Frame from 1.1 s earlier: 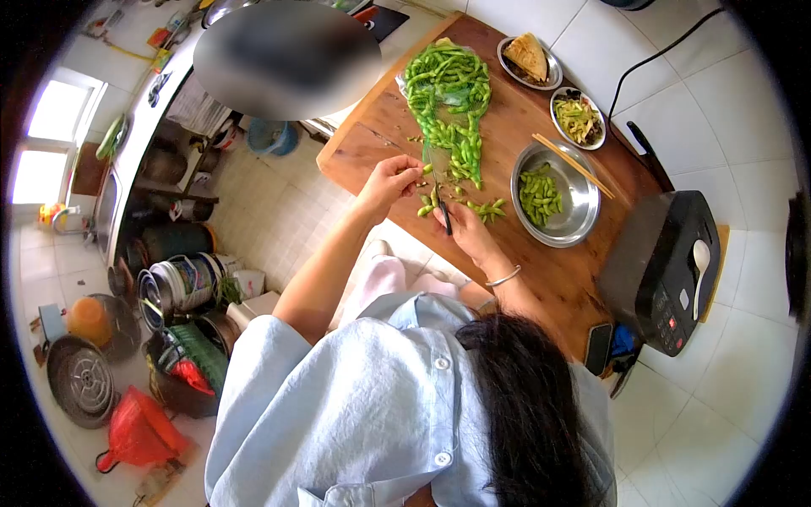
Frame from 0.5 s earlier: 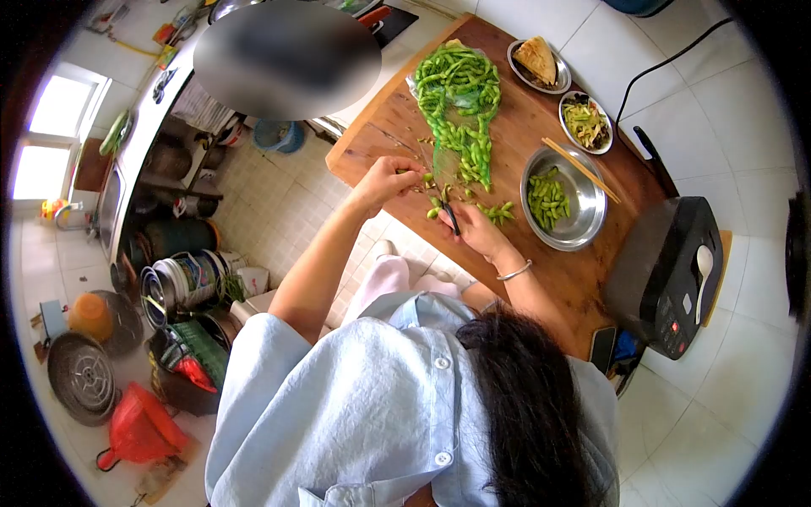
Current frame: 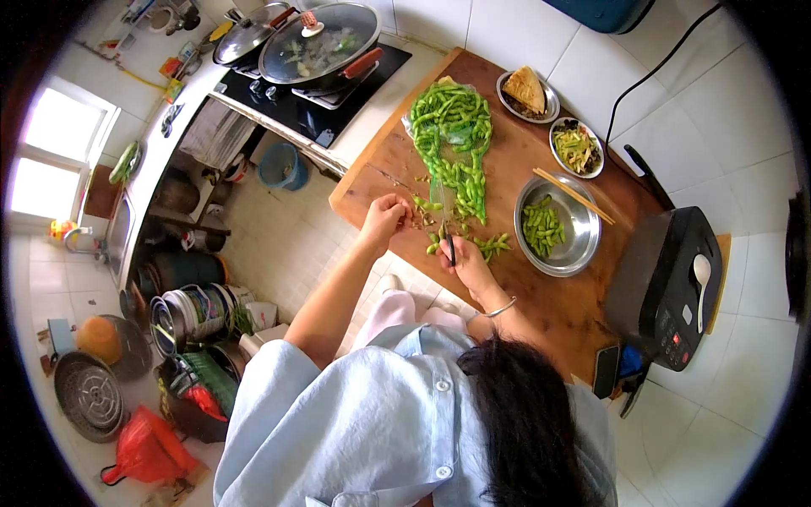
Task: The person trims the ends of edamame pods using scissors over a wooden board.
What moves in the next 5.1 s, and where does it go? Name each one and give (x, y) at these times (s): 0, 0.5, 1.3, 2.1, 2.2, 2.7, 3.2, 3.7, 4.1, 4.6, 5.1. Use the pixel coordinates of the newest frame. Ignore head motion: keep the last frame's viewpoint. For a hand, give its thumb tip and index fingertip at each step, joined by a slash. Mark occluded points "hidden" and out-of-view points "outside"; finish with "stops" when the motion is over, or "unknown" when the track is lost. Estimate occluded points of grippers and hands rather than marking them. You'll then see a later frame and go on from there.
black-handled scissors: (446, 234) (445, 225) (440, 237) (446, 244) (446, 244) (443, 244) (443, 239) (483, 265) (506, 257) (495, 256) (467, 244)
green edamame pod: hidden hidden (414, 209) (422, 210) (424, 213) (426, 218) (420, 225) hidden hidden hidden hidden
left hand: (406, 208)/(411, 207) (419, 207)/(420, 195) (425, 211)/(426, 210) (422, 219)/(431, 221) (422, 220)/(432, 224) (420, 225)/(433, 225) (418, 232)/(430, 234) (553, 233)/(560, 220) (460, 233)/(459, 226) (460, 236)/(460, 230) (442, 222)/(450, 215)
right hand: (441, 243)/(441, 255) (441, 234)/(438, 250) (431, 247)/(436, 259) (439, 251)/(435, 251) (439, 253)/(437, 256) (437, 255)/(435, 261) (435, 251)/(436, 263) (476, 259)/(469, 274) (499, 263)/(489, 279) (487, 264)/(484, 281) (462, 254)/(462, 263)

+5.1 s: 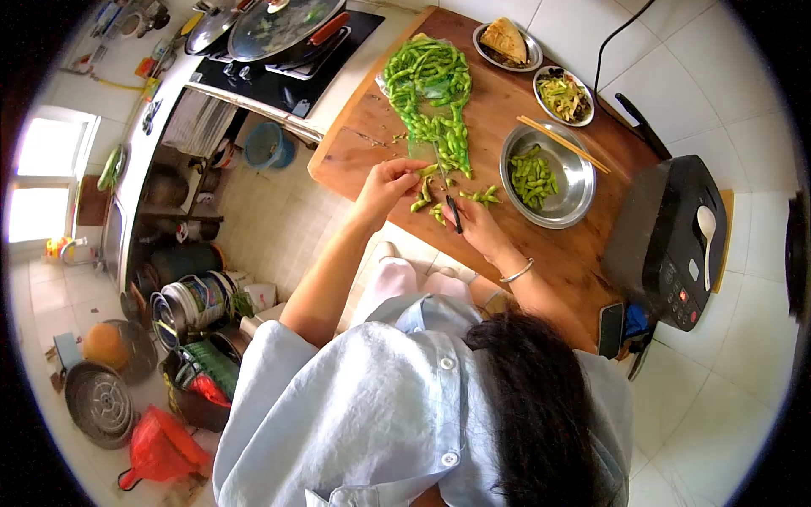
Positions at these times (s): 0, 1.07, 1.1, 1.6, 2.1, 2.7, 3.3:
black-handled scissors: (449, 196) (424, 200) (424, 200) (404, 206) (407, 202) (397, 208) (396, 206)
green edamame pod: (428, 170) (403, 176) (403, 176) (387, 184) (374, 174) (375, 181) (379, 183)
left hand: (418, 175)/(427, 167) (396, 182)/(404, 174) (396, 182)/(403, 174) (389, 184)/(392, 183) (374, 177)/(383, 173) (372, 185)/(381, 194) (378, 186)/(386, 197)
right hand: (444, 207)/(446, 217) (417, 212)/(418, 225) (417, 213)/(418, 225) (399, 216)/(405, 233) (400, 213)/(409, 230) (394, 218)/(404, 232) (393, 215)/(405, 232)

